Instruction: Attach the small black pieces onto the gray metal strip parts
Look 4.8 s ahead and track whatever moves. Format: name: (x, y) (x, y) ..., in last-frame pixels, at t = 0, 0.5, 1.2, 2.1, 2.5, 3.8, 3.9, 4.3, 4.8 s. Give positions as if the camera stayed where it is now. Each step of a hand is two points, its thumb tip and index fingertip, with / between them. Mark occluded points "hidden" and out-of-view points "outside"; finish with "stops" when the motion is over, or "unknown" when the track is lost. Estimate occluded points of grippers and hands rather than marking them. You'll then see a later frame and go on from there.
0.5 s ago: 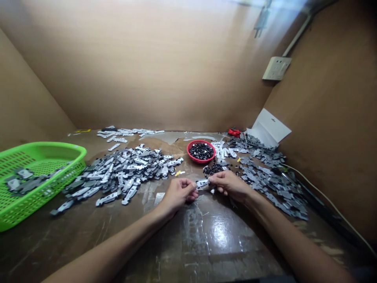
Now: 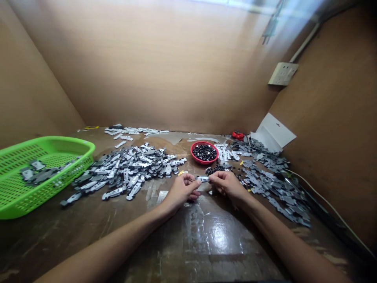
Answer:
left hand: (203, 181)/(198, 181) (188, 168)/(191, 169) (205, 189)/(212, 192) (202, 181)/(198, 180) (203, 186)/(200, 183) (204, 190)/(202, 185) (204, 189)/(202, 184) (202, 185)/(199, 182) (203, 186)/(199, 182)
right hand: (210, 178)/(212, 184) (237, 158)/(234, 156) (230, 166)/(227, 165) (216, 179)/(218, 178) (218, 179)/(216, 178) (210, 186)/(211, 186) (210, 186)/(211, 186) (209, 186)/(210, 185) (214, 176)/(214, 178)

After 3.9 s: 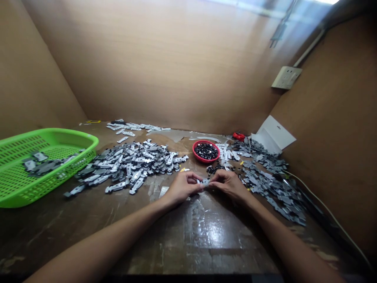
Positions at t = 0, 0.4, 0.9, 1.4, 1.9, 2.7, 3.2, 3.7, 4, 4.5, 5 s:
right hand: (212, 184)/(212, 184) (211, 183)/(212, 183) (216, 174)/(216, 176) (216, 174)/(212, 179) (214, 177)/(214, 179) (215, 196)/(213, 194) (213, 183)/(211, 184) (216, 175)/(213, 177) (214, 178)/(213, 184) (216, 176)/(214, 180) (217, 177)/(222, 184)

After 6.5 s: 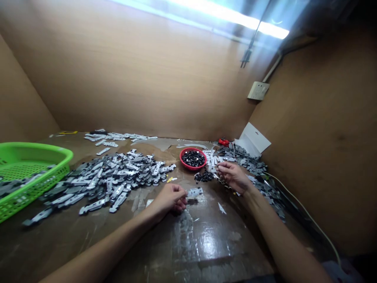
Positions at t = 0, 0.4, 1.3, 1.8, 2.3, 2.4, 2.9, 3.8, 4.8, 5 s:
bunch of small white metal plates: (213, 159) (213, 159) (213, 159) (213, 159) (213, 159) (213, 159) (212, 161) (212, 164) (223, 167) (223, 167)
right hand: (219, 169)/(217, 166) (212, 179)/(211, 178) (194, 194)/(193, 192) (200, 186)/(196, 183) (231, 167)/(227, 166) (226, 165)/(222, 163) unknown

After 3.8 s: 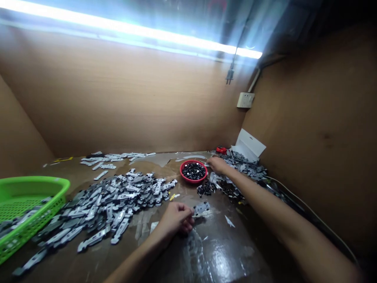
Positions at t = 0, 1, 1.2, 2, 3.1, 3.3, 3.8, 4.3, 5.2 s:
gray metal strip: (200, 210) (201, 209) (200, 207) (199, 208) (197, 205) (195, 203) hidden hidden hidden
small white metal plate: hidden (205, 195) (202, 201) (199, 204) (198, 202) (196, 202) hidden hidden hidden
bunch of small white metal plates: (214, 175) (222, 177) stops
left hand: (196, 210)/(192, 216) (196, 209)/(193, 216) (195, 208)/(193, 213) (196, 207)/(193, 213) (194, 205)/(192, 211) (195, 206)/(191, 210) (181, 193)/(183, 192) (207, 271)/(220, 273) (195, 202)/(195, 204)
right hand: (211, 167)/(207, 165) (213, 190)/(211, 189) (208, 194)/(208, 194) (204, 198)/(205, 199) (203, 197)/(208, 204) (204, 195)/(203, 200) (234, 175)/(232, 173) (250, 184)/(247, 181) (210, 202)/(207, 198)

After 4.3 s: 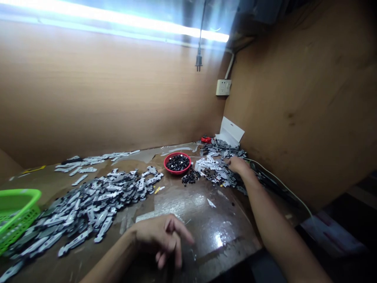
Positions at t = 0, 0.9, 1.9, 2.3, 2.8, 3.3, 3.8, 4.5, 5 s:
gray metal strip: hidden (180, 194) (180, 197) (181, 199) (180, 201) (181, 199) (181, 199) (177, 203) (177, 202)
left hand: (178, 249)/(195, 248) (174, 192)/(175, 194) (177, 199)/(176, 203) (177, 202)/(176, 206) stops
right hand: (230, 168)/(228, 165) (188, 189)/(187, 187) (196, 182)/(194, 182) (195, 185)/(193, 185) (188, 199)/(188, 197) (192, 185)/(192, 185) (197, 180)/(196, 180) (182, 200)/(179, 200) (181, 203)/(180, 202)

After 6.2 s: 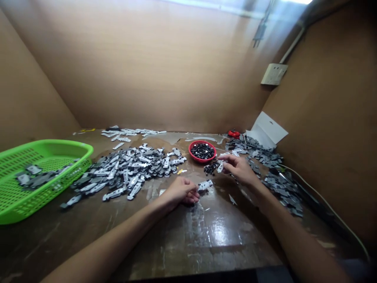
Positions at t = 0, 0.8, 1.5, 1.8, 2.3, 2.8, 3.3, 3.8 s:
gray metal strip: (204, 186) (207, 199) (205, 203) (208, 200) (203, 188) stops
small white metal plate: (221, 167) (217, 190) (216, 190) (215, 190) (213, 184) (206, 180) (204, 186) (204, 186)
left hand: (200, 187)/(198, 192) (204, 198)/(201, 202) (204, 201)/(201, 204) (203, 199)/(200, 203) (200, 188)/(197, 192) (201, 188)/(197, 195) stops
right hand: (225, 164)/(220, 156) (212, 183)/(209, 183) (205, 197)/(204, 199) (213, 184)/(209, 183) (221, 182)/(217, 182) (214, 177)/(209, 178) (210, 181)/(206, 183) (210, 181)/(206, 183)

